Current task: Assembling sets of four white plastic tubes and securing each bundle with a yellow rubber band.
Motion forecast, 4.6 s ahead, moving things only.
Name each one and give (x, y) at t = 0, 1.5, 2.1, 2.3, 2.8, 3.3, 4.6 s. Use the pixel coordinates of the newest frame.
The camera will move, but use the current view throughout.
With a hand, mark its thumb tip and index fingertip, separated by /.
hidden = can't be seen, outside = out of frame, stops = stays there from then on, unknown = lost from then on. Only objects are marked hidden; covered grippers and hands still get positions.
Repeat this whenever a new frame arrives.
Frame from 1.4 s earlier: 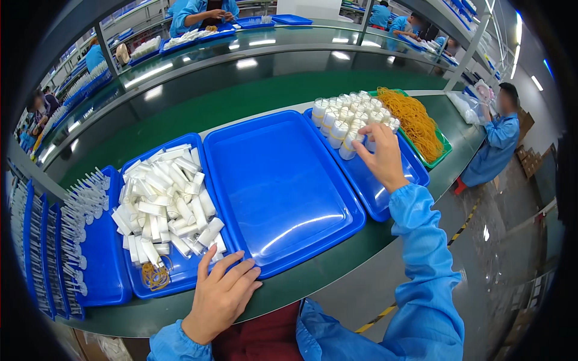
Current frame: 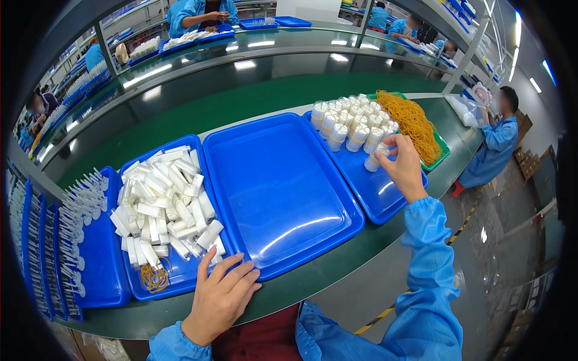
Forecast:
banded bundle of white tubes: (377, 157) (376, 153) (376, 153) (376, 153) (371, 157) (373, 134) (368, 163)
right hand: (377, 155)/(386, 145) (378, 141)/(385, 144) (395, 132)/(395, 136) (393, 138)/(393, 141) (371, 155)/(380, 140) (359, 133)/(366, 112) (379, 137)/(385, 131)

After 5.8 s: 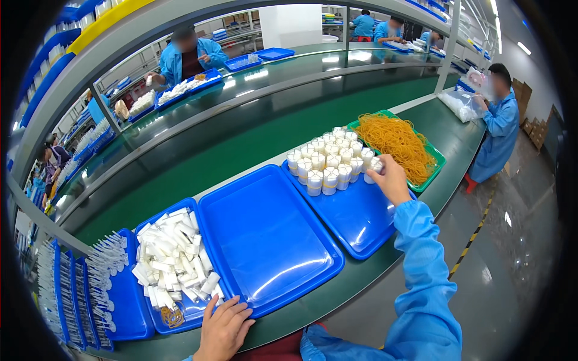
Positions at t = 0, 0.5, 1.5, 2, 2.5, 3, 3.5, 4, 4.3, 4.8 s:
clear four-pronged holder: hidden hidden hidden (98, 319) (122, 327) (164, 336) (166, 337) (166, 338) (159, 338) (158, 333)
white plastic tube: hidden hidden hidden hidden (207, 304) (202, 291) (208, 310) (193, 325) (192, 327) (190, 322)
left hand: (250, 322)/(249, 312) (250, 323)/(249, 313) (224, 330)/(219, 322) (144, 332)/(139, 327) (112, 302)/(111, 298) (203, 348)/(196, 340) (204, 347)/(195, 340) (201, 346)/(187, 339) (202, 351)/(193, 341) (199, 347)/(195, 339)
right hand: (368, 173)/(379, 159) (359, 183)/(371, 181) (280, 258)/(279, 251) (223, 284)/(213, 281) (215, 307)/(201, 300) (197, 284)/(196, 272) (202, 308)/(200, 287) (207, 299)/(191, 288) (191, 291)/(195, 275) (195, 310)/(190, 287)

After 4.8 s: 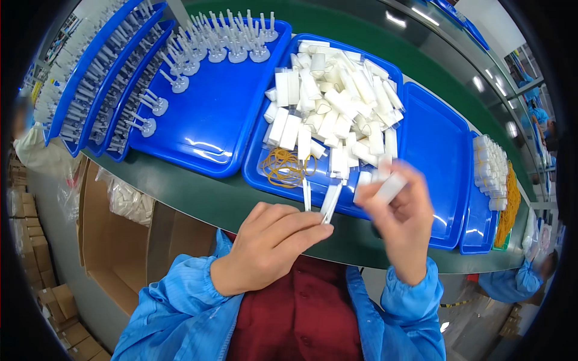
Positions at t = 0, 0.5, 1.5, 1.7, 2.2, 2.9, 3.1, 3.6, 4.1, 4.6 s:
clear four-pronged holder: (312, 209) (341, 229) (326, 219) (323, 215) (337, 249) (327, 244) (310, 222) (314, 227) (329, 243) (328, 241)
white plastic tube: (331, 202) (351, 228) (326, 198) (317, 198) (329, 227) (323, 219) (299, 199) (311, 202) (325, 222) (331, 212)
white plastic tube: (389, 189) (371, 196) (337, 199) (335, 200) (351, 241) (325, 209) (318, 200) hidden hidden hidden
white plastic tube: hidden (386, 166) (386, 166) (379, 184) (377, 225) (338, 246) (327, 207) (331, 217) (345, 237) hidden
white plastic tube: hidden hidden (366, 157) (366, 157) (366, 157) (366, 157) (366, 157) (369, 187) (372, 216) (340, 244)
left hand: (308, 238)/(326, 231) (324, 256)/(344, 252) (317, 235)/(325, 225) (311, 234)/(323, 225) (314, 269)/(338, 268) (311, 256)/(318, 246) (301, 237)/(307, 227) (299, 245)/(316, 242) (310, 269)/(334, 258) (312, 261)/(328, 248)
right hand: (369, 199)/(381, 166) (380, 183)/(370, 163) (385, 186)/(396, 173) (373, 196)/(381, 188) (382, 189)/(369, 212) (337, 219)/(340, 229) (374, 170)/(384, 158) (385, 173)/(373, 180) (383, 175)/(372, 199) (343, 213)/(350, 221)

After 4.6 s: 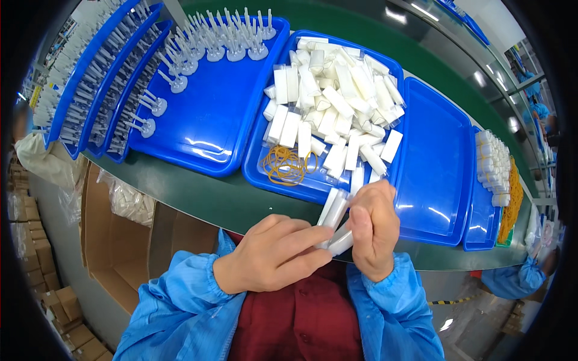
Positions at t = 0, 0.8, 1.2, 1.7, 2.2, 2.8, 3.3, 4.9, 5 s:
clear four-pronged holder: (329, 238) (287, 232) (261, 215) (294, 212) (263, 177) (341, 227) (316, 220) hidden hidden
yellow rubber band: hidden hidden (310, 176) (347, 210) (316, 228) hidden hidden hidden hidden
left hand: (313, 258)/(329, 245) (311, 249)/(311, 238) (297, 235)/(280, 221) (331, 241)/(313, 233) (289, 183)/(281, 203) (339, 222)/(328, 153) (310, 205)/(338, 186) (255, 146)/(249, 111) (256, 147)/(250, 110)
right hand: (344, 210)/(351, 218) (293, 262)/(282, 204) (318, 168)/(315, 159) (350, 204)/(383, 160) (365, 294)/(345, 286) (318, 248)/(330, 209) (317, 246)/(324, 230) (385, 190)/(407, 161) (385, 190)/(407, 160)

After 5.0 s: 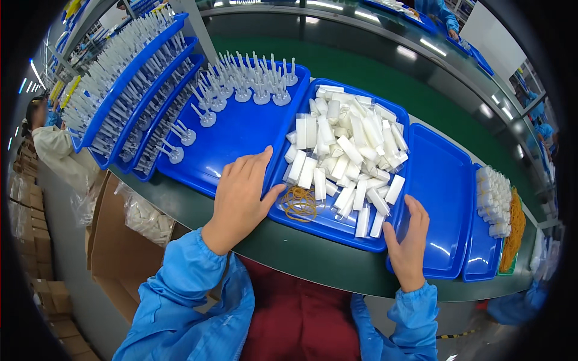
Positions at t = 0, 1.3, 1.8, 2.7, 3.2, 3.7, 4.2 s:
clear four-pronged holder: (185, 134) (185, 134) (185, 134) (185, 134) (231, 170) (310, 227) (342, 260)
white plastic tube: hidden (373, 210) (376, 209) (381, 225) (373, 220) (364, 215) (373, 227)
left hand: (274, 183)/(271, 151) (331, 251)/(343, 241) (303, 211)/(308, 191) (231, 142)/(232, 131) (201, 137)/(202, 129) (295, 240)/(297, 225) (326, 274)/(329, 260)
right hand: (387, 227)/(407, 199) (405, 203)/(413, 180) (381, 214)/(387, 192) (378, 232)/(379, 218) (350, 237)/(348, 213) (381, 201)/(370, 182) (392, 211)/(376, 192)

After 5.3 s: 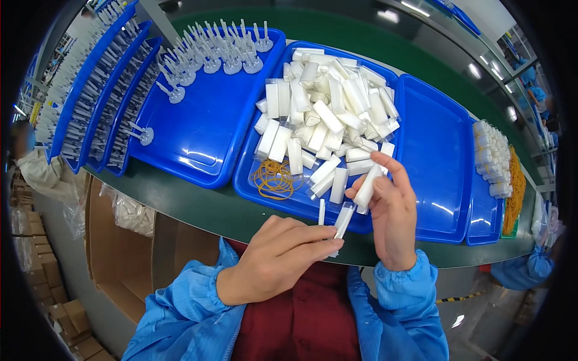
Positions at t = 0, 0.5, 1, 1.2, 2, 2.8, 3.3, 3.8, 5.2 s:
clear four-pronged holder: (329, 236) (321, 230) (311, 219) (308, 223) (326, 239) (308, 227) (316, 233) (319, 234) (223, 221)
white plastic tube: (343, 220) (335, 213) (314, 196) (306, 202) (318, 219) (296, 200) (308, 208) (311, 208) hidden
white plastic tube: (368, 188) (344, 221) (327, 201) (323, 206) (341, 228) hidden hidden hidden hidden
white plastic tube: hidden hidden (351, 193) (363, 184) (364, 200) (322, 203) (330, 218) hidden hidden
white plastic tube: hidden hidden hidden hidden hidden (354, 198) (375, 169) (336, 213) hidden
left hand: (318, 254)/(336, 240) (316, 245)/(316, 230) (301, 233)/(307, 226) (302, 240)/(314, 233) (313, 260)/(333, 252) (301, 238)/(302, 227) (303, 249)/(322, 241) (309, 253)/(323, 241) (263, 224)/(252, 228)
right hand: (376, 179)/(370, 155) (340, 223)/(348, 188) (356, 203)/(358, 178) (362, 194)/(364, 161) (371, 184)/(361, 165) (367, 201)/(358, 183) (371, 174)/(376, 144) (330, 221)/(342, 179) (302, 181)/(299, 176)

